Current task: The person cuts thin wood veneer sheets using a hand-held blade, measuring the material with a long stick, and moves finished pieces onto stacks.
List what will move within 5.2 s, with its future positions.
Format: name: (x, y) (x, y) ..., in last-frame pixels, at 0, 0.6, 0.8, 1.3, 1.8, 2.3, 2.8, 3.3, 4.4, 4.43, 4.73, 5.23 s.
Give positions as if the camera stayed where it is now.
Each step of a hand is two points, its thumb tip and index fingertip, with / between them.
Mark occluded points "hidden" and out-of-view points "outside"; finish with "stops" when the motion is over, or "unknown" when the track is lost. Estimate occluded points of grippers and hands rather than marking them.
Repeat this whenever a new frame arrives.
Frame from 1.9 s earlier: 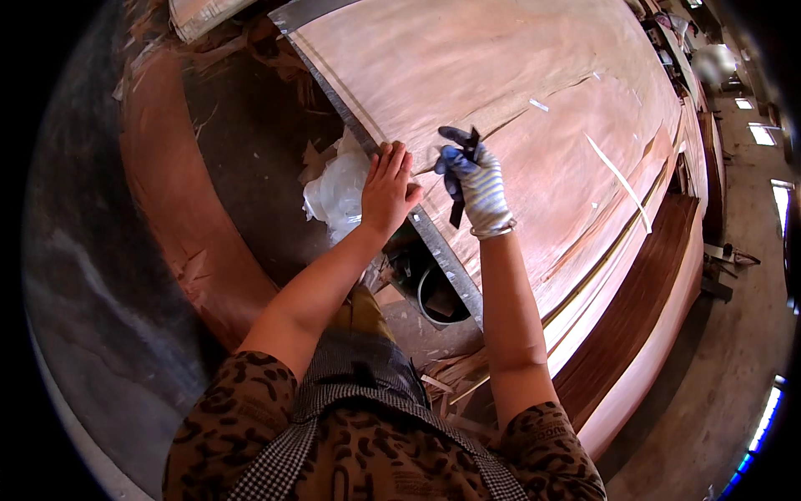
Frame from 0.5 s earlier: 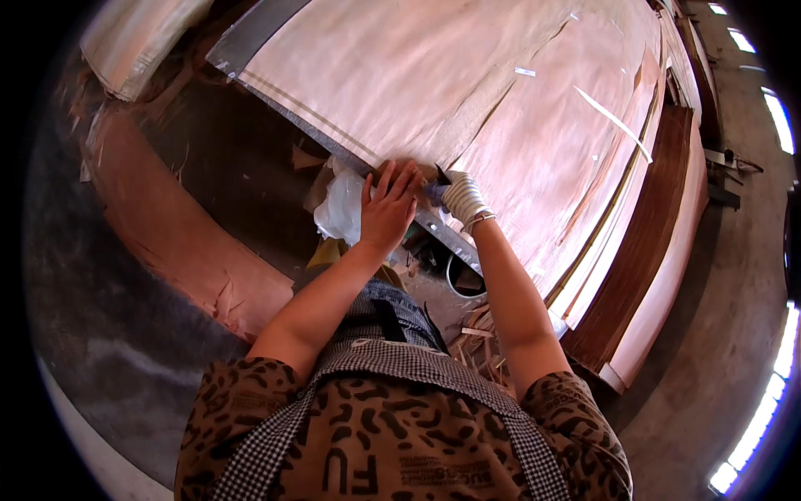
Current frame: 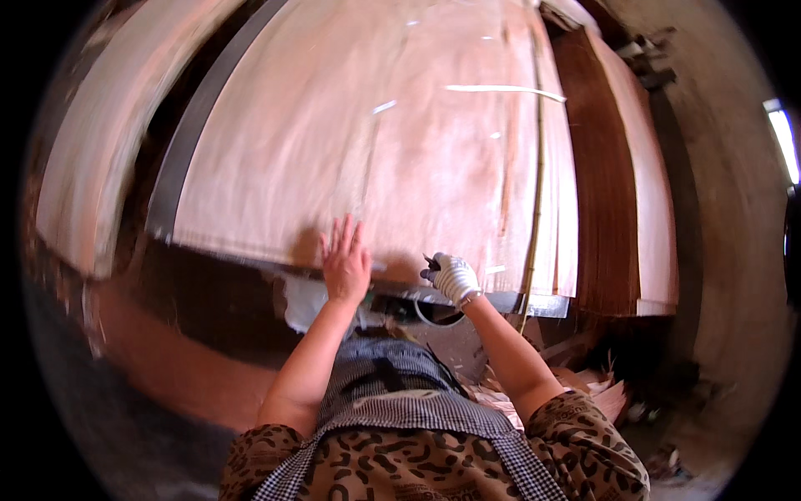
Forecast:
small dark hand-held blade: (429, 266) (525, 220) (532, 236) (520, 309) (490, 350) (470, 356) (464, 376) (477, 353) (492, 431) (498, 428) (554, 332) (519, 141)
long bamboo stick: (539, 163) (539, 163) (551, 135) (550, 139) (520, 143) (460, 120) (365, 138) (367, 135) (517, 251) stops
long tapered veneer strip: (511, 119) (511, 119) (511, 119) (537, 106) (565, 122) (414, 121) (360, 74) (360, 95) (472, 256) (473, 261) (430, 240) (405, 221)
short veneer offcut with curled tail: hidden (587, 42) (587, 42) (599, 51) (641, 70) (574, 54) (544, 55) (551, 52) (512, 83) stops
left hand: (369, 254)/(363, 228) (420, 239)/(415, 217) (496, 209)/(494, 184) (503, 203)/(512, 181) (410, 381)/(461, 350) (366, 332)/(378, 326) (342, 128)/(310, 113) (364, 116)/(366, 121) (460, 198)/(459, 201) (463, 204)/(463, 205) (389, 194)/(389, 190) (361, 227)/(362, 224)
right hand: (430, 271)/(437, 266) (524, 224)/(534, 220) (528, 238)/(533, 233) (513, 310)/(525, 296) (486, 350)/(496, 336) (466, 356)/(476, 339) (453, 384)/(462, 363) (474, 350)/(478, 334) (493, 429)/(491, 422) (500, 424)/(499, 419) (555, 332)/(554, 328) (512, 130)/(510, 126)

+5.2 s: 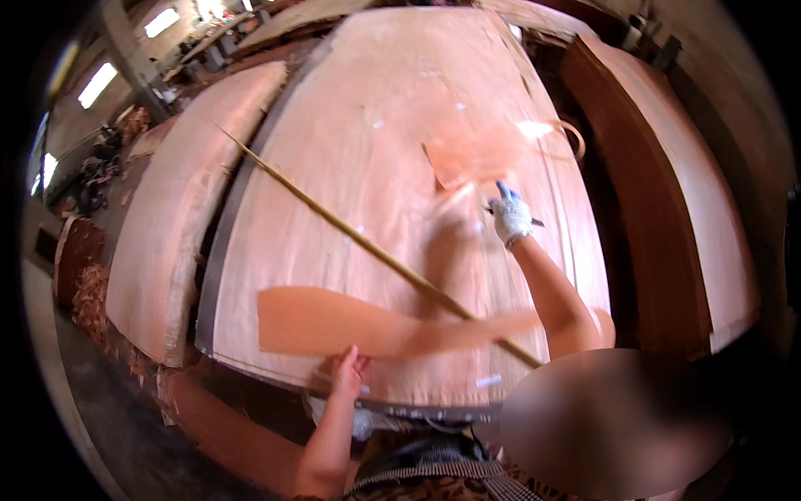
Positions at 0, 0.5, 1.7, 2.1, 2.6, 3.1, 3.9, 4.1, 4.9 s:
small dark hand-held blade: (513, 217) (428, 230) hidden hidden hidden hidden outside outside (340, 405)
long tapered veneer strip: (400, 336) (391, 341) hidden hidden hidden outside hidden hidden hidden
short veneer offcut with curled tail: (476, 157) (436, 176) hidden hidden hidden hidden hidden hidden hidden
long wide veneer strip: hidden hidden outside outside outside outside outside outside (270, 291)
left hand: (356, 347)/(359, 344) (351, 353)/(352, 349) outside outside outside outside outside outside (207, 313)/(199, 295)
right hand: (501, 208)/(499, 203) (436, 240)/(434, 229) unknown

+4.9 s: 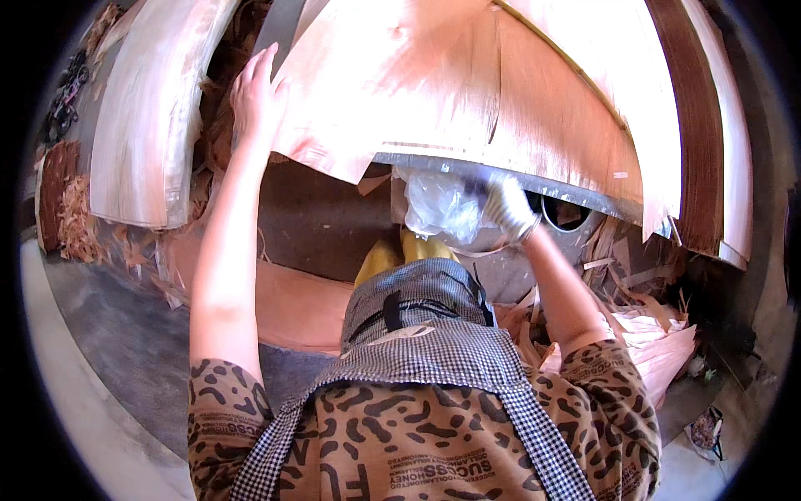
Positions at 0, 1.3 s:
long wide veneer strip: (376, 50) outside
left hand: (281, 78)/(274, 50) (542, 242)/(549, 216)
right hand: (478, 182)/(470, 174) (561, 219)/(563, 219)

